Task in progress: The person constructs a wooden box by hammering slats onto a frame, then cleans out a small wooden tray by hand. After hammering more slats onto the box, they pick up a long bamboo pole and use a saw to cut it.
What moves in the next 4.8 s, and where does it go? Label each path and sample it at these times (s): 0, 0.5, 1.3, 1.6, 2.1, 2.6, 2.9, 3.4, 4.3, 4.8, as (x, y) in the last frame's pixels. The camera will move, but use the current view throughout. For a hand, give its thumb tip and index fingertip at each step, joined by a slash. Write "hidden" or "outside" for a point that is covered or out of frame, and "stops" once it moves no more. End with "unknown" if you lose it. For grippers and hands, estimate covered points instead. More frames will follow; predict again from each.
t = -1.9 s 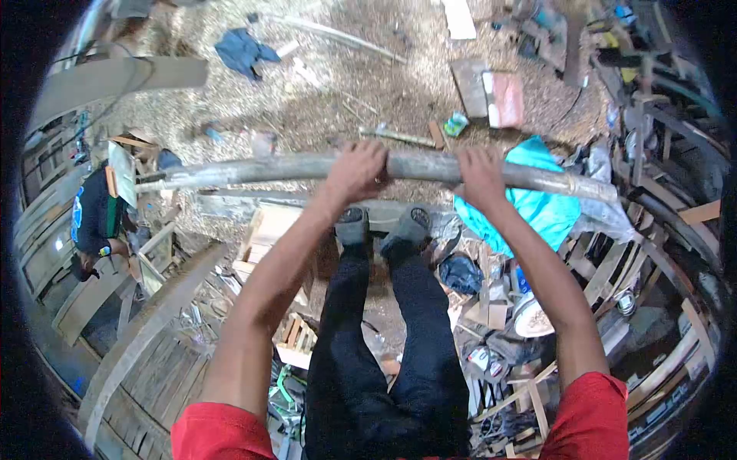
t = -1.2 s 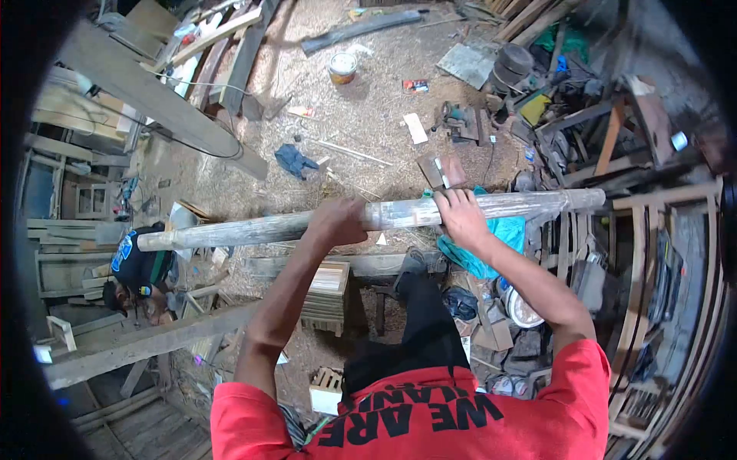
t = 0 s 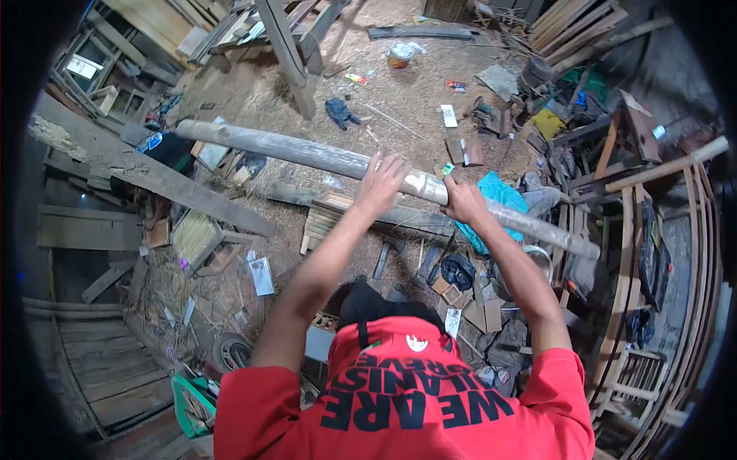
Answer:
long bamboo pole: (397, 178) (385, 209) (382, 202) (381, 206) (381, 206) (381, 206) (381, 206) (381, 206) (407, 230) (419, 210)
slatted wooden box: (328, 224) (328, 224) (330, 222) (336, 219) (324, 235) (295, 190) (297, 187) (299, 193) stops
left hand: (396, 190)/(407, 167) (357, 227)/(348, 214) (350, 219)/(342, 208) (318, 220)/(306, 216) (300, 245)/(302, 242) (270, 216)/(269, 208) (273, 209)/(269, 205) (322, 227)/(311, 228) (397, 227)/(405, 217) (401, 210)/(403, 200)
right hand: (445, 206)/(449, 186) (405, 234)/(413, 220) (368, 213)/(374, 205) (346, 244)/(356, 230) (344, 258)/(349, 241) (328, 225)/(330, 207) (329, 220)/(330, 203) (365, 220)/(365, 209) (411, 252)/(419, 245) (433, 226)/(433, 223)

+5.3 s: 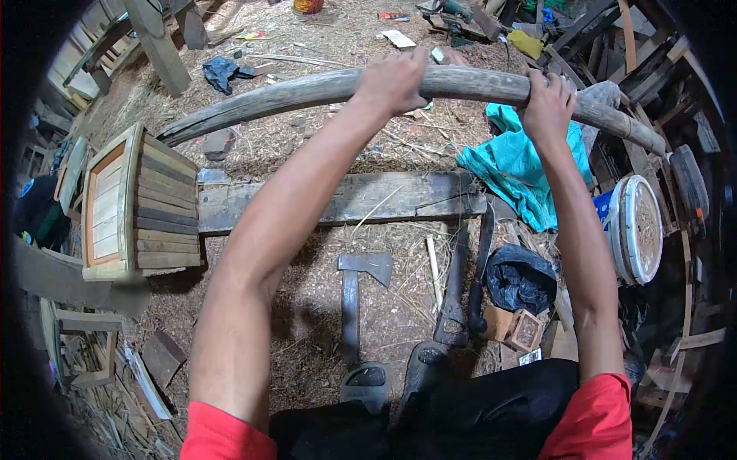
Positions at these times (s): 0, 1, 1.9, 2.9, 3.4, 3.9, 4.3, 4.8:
long bamboo pole: (403, 82) (433, 45) outside (343, 170) (337, 189) (336, 190) (335, 190) (324, 191)
left hand: (421, 100)/(414, 63) (514, 56)/(514, 25) outside (381, 186)/(349, 152) (346, 207)/(325, 182) (341, 208)/(325, 180) (337, 211)/(322, 186) (339, 210)/(314, 186)
right hand: (528, 99)/(532, 71) (587, 77)/(600, 52) unknown

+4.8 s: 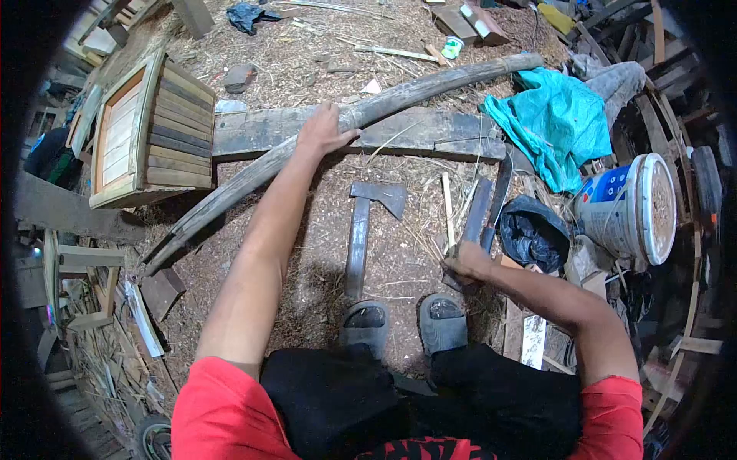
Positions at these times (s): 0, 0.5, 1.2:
long bamboo pole: (343, 118) (339, 117) (322, 116)
hand saw: (471, 230) (472, 219) (397, 115)
left hand: (357, 134)/(333, 110) (356, 127)/(334, 101) (337, 117)/(317, 108)
right hand: (446, 262)/(463, 261) (454, 255)/(462, 260) (421, 142)/(421, 150)

